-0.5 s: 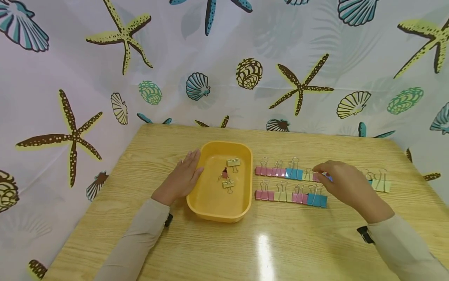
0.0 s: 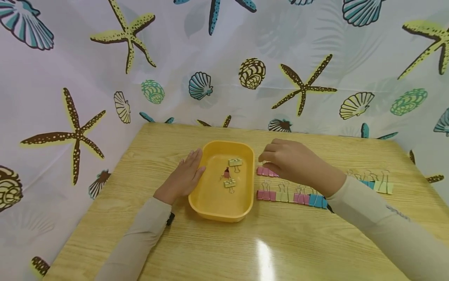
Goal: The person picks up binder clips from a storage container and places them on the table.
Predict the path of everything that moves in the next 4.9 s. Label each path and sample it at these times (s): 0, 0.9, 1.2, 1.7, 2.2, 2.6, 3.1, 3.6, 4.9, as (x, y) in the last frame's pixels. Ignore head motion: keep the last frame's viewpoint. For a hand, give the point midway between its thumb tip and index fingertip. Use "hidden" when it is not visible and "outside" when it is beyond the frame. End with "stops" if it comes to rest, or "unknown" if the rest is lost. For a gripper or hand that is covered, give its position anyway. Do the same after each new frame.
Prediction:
small pink binder clip: (227, 174) hidden hidden hidden hidden hidden (250, 159) (314, 165) (336, 205)
right hand: (263, 165) (228, 174) (229, 175) (228, 176) (225, 173) (223, 171) (259, 157) (317, 163) (332, 196)

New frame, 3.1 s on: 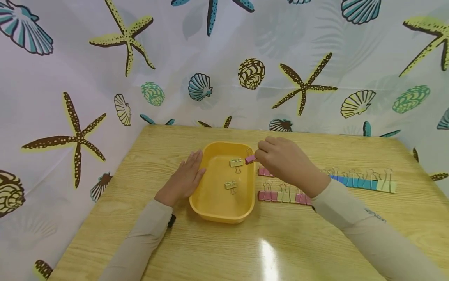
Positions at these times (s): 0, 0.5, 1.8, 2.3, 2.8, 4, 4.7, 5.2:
small pink binder clip: (250, 159) (315, 165) (338, 205) stops
right hand: (259, 158) (318, 163) (334, 196) (332, 196) (330, 193) (231, 185) (225, 183) (225, 183)

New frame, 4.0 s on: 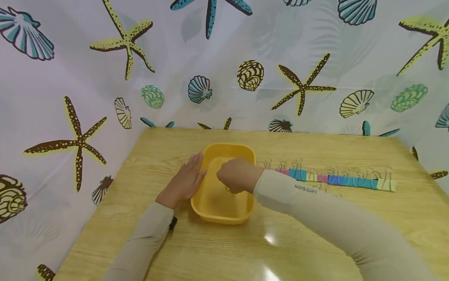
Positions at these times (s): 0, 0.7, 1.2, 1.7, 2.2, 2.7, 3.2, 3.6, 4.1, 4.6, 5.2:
small yellow binder clip: hidden hidden hidden hidden hidden hidden hidden (263, 163) (322, 172) (354, 201) (352, 206)
right hand: (232, 186) (226, 184) (225, 184) (226, 186) (227, 186) (232, 181) (240, 171) (273, 159) (327, 169) (354, 193) (348, 194)

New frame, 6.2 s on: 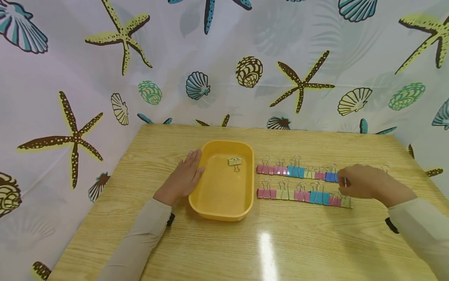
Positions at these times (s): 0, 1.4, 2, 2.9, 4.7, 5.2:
medium yellow binder clip: (234, 162) (234, 162) (231, 163) (233, 162) hidden (363, 205)
right hand: (334, 186) (231, 147) (231, 154) (230, 148) unknown

